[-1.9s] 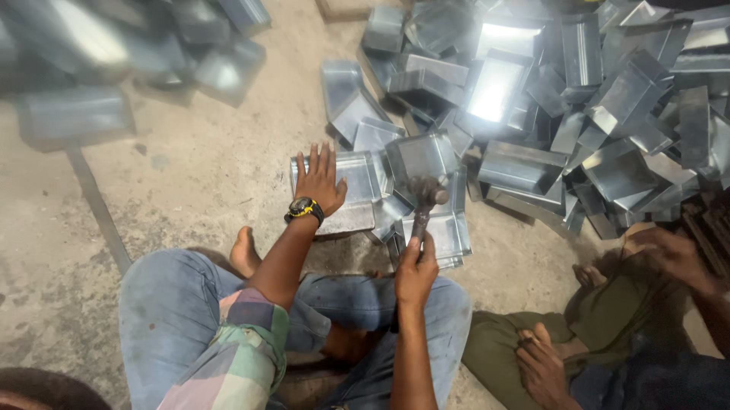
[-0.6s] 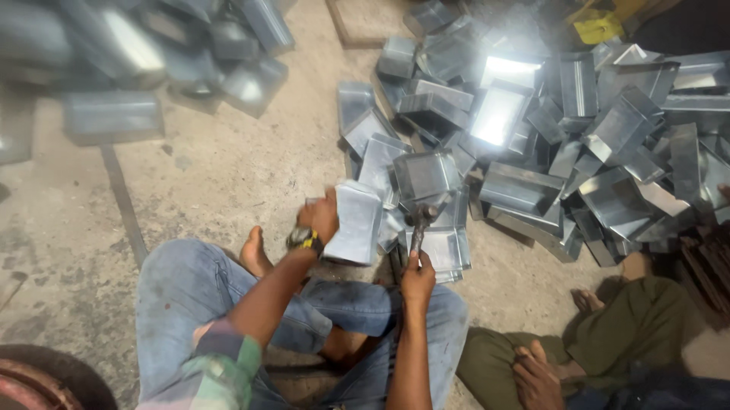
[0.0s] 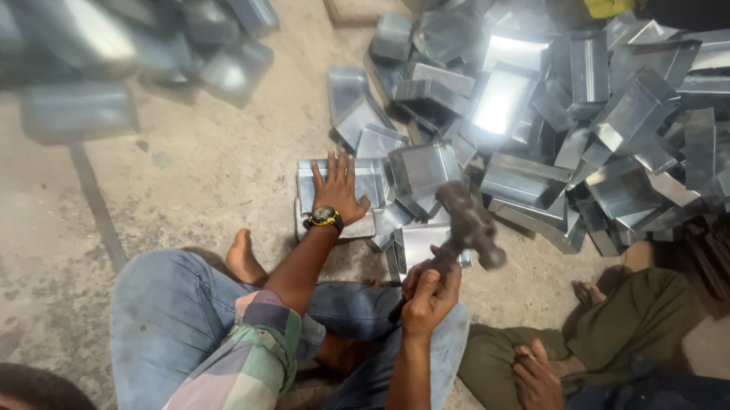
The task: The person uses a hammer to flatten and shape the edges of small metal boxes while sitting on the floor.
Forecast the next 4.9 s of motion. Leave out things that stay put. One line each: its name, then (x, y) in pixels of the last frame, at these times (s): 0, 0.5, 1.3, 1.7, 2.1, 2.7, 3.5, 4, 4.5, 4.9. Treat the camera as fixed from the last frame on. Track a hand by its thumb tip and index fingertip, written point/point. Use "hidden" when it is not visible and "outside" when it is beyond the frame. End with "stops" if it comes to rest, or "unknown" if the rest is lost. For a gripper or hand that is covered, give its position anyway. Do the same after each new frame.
hammer: (456, 241) (428, 228) (416, 225) (441, 228) (424, 224) (545, 308) (418, 228) (381, 221) (429, 242) (585, 316)
shallow sheet-metal box: (342, 186) (343, 192) (348, 219) (342, 207) (340, 208) (352, 210) (358, 203) (351, 203) (328, 204) (335, 211)
left hand: (365, 199)/(349, 158) (368, 210)/(357, 166) (336, 191)/(341, 181) (339, 202)/(343, 188) (343, 212)/(339, 193) (306, 219)/(300, 196) (317, 222)/(305, 195) (312, 221)/(302, 200) (368, 211)/(352, 184) (352, 216)/(341, 190)
right hand: (433, 276)/(433, 255) (418, 255)/(420, 243) (412, 251)/(415, 243) (431, 268)/(430, 245) (410, 254)/(403, 236) (476, 304)/(468, 282) (389, 261)/(389, 253) (378, 248)/(383, 244) (410, 267)/(405, 266) (517, 319)/(500, 292)

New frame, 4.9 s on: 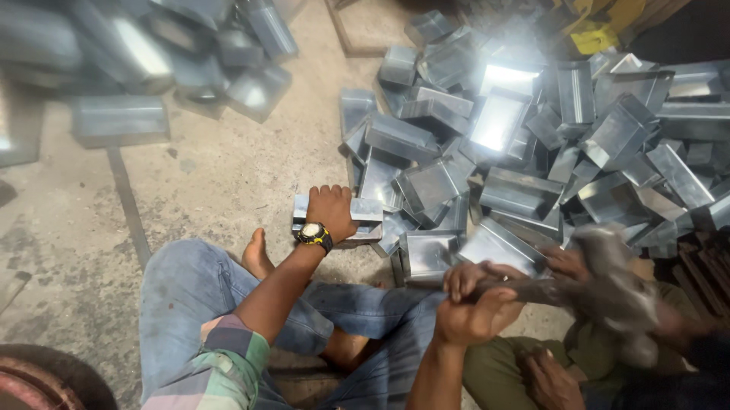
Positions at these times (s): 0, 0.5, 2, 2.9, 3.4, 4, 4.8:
hammer: (565, 293) (438, 216) (395, 219) (404, 211) (415, 189) (373, 195) (392, 222)
shallow sheet-metal box: (339, 215) (339, 210) (357, 207) (356, 195) (361, 211) (357, 207) (329, 215)
left hand: (355, 220)/(345, 195) (350, 214)/(345, 195) (320, 203)/(323, 187) (338, 193)/(347, 166) (332, 219)/(329, 204) (333, 219)/(331, 204) (343, 216)/(344, 206)
right hand: (506, 298)/(491, 275) (437, 249)/(431, 246) (391, 256)/(398, 244) (402, 247)/(414, 223) (398, 242)/(424, 203) (371, 239)/(382, 208) (395, 252)/(409, 228)

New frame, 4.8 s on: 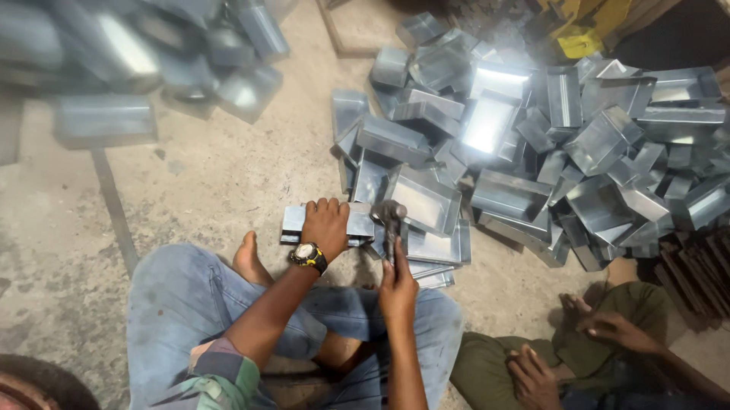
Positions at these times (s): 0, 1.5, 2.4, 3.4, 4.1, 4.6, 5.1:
hammer: (391, 230) (398, 255) (387, 262) (385, 258) (392, 267) (446, 251) (412, 246)
shallow sheet-metal box: (424, 202) (424, 202) (424, 202) (424, 202) (355, 224) (348, 208) (344, 208)
left hand: (342, 224)/(343, 213) (290, 238)/(282, 239) (312, 199)/(305, 206) (368, 216)/(358, 203) (321, 249)/(311, 235) (363, 215)/(342, 177) (353, 219)/(342, 180)
right hand: (395, 261)/(408, 236) (392, 272)/(403, 258) (376, 278)/(393, 263) (375, 280)/(390, 264) (384, 280)/(397, 269) (422, 285)/(449, 264) (404, 276)/(422, 257)

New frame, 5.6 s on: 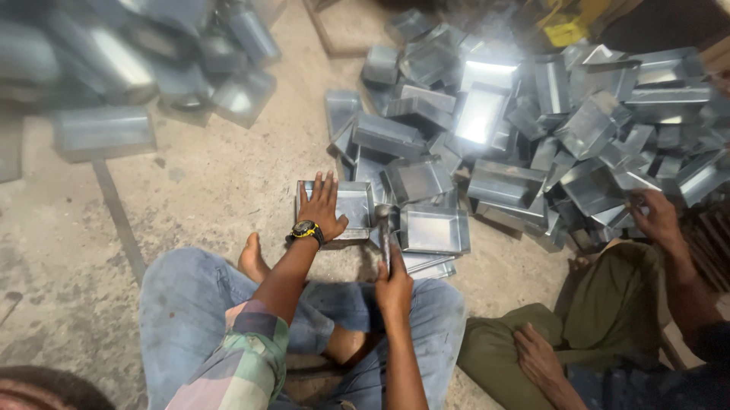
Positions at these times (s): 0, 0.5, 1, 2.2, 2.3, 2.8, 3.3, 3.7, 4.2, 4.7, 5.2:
hammer: (386, 233) (454, 224) (404, 227) (391, 212) (424, 223) (390, 217) (451, 225) (516, 238) (481, 242) (362, 219) (346, 203)
shallow sheet-metal box: (335, 206) (336, 219) (337, 213) (342, 204) (342, 211) (342, 218) (345, 200) (343, 211) (338, 217) (353, 208) (353, 208)
left hand: (345, 219)/(334, 179) (343, 237)/(334, 192) (337, 185)/(335, 180) (349, 220)/(341, 180) (346, 224)/(341, 183) (344, 235)/(341, 191) (335, 197)/(340, 187) (338, 218)/(338, 200) (318, 218)/(318, 188) (313, 219)/(306, 202) (313, 220)/(301, 198)
right hand: (385, 258)/(399, 239) (420, 249)/(446, 228) (398, 256)/(408, 243) (391, 253)/(399, 240) (407, 260)/(419, 243) (384, 240)/(398, 232) (436, 257)/(441, 247) (471, 267)/(476, 239) (460, 272)/(455, 251) (370, 239)/(380, 230) (355, 243)/(366, 216)

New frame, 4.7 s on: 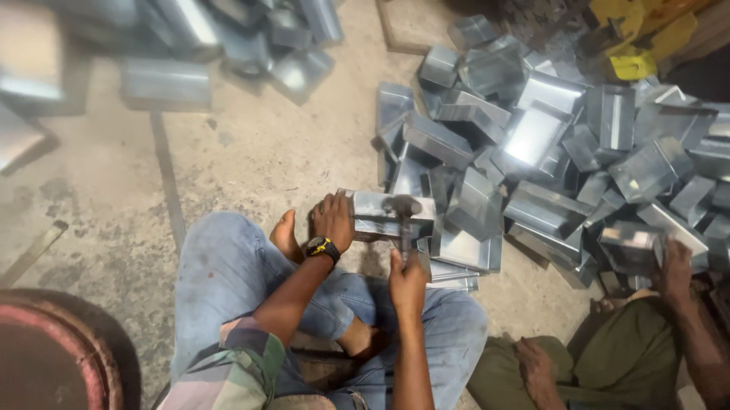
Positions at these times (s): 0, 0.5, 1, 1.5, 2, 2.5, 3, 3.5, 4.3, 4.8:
hammer: (405, 225) (393, 206) (409, 215) (433, 206) (499, 250) (465, 238) (420, 239) (558, 241) (472, 230) (427, 236)
shallow sheet-metal box: (391, 213) (393, 213) (394, 209) (372, 201) (390, 213) (369, 219) (368, 214) (403, 214) (376, 210) (376, 216)
left hand: (349, 215)/(346, 196) (348, 215)/(342, 191) (347, 210)/(344, 189) (375, 198)/(378, 189) (367, 207)/(369, 201) (371, 213)/(373, 209) (371, 210)/(374, 206) (374, 225)/(373, 208) (378, 203)/(379, 198) (378, 209)/(383, 201)
right hand: (410, 248)/(419, 241) (394, 248)/(410, 224) (401, 261)/(421, 237) (433, 246)/(452, 222) (480, 284)/(505, 263) (445, 263)/(457, 249) (421, 270)/(438, 248) (504, 286)/(546, 263) (445, 270)/(468, 251) (421, 271)/(440, 253)

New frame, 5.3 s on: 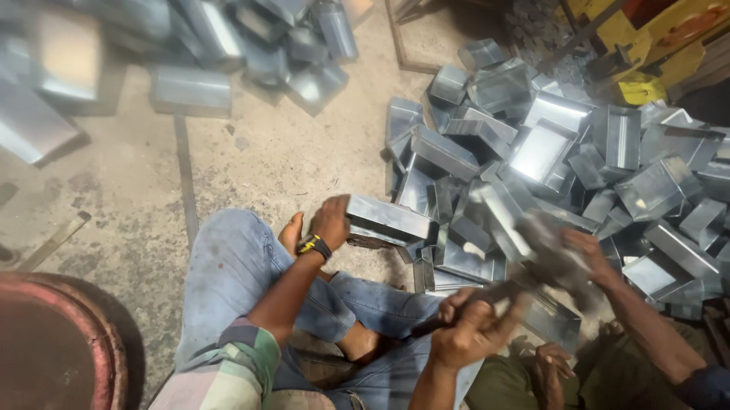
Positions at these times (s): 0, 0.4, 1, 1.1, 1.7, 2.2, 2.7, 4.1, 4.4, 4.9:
hammer: (525, 279) (513, 251) (491, 218) (393, 197) (380, 206) (415, 229) (422, 232) (446, 251) (455, 231) (427, 197)
shallow sheet-metal box: (388, 221) (398, 221) (400, 217) (400, 216) (399, 213) (393, 214) (391, 218) (378, 219) (401, 215) (402, 217)
left hand: (347, 217)/(349, 194) (357, 225)/(353, 205) (356, 218)/(356, 204) (356, 218)/(355, 200) (356, 219)/(353, 202) (357, 221)/(351, 201) (350, 222)/(346, 202) (389, 220)/(392, 204) (371, 224)/(368, 202) (375, 225)/(369, 203)
right hand: (481, 303)/(522, 290) (456, 247)/(444, 234) (428, 226)/(475, 206) (386, 228)/(396, 197) (382, 245)/(392, 223) (400, 268)/(417, 250) (411, 266)/(426, 253) (432, 284)/(448, 269) (439, 279)/(461, 257) (432, 247)/(445, 221)

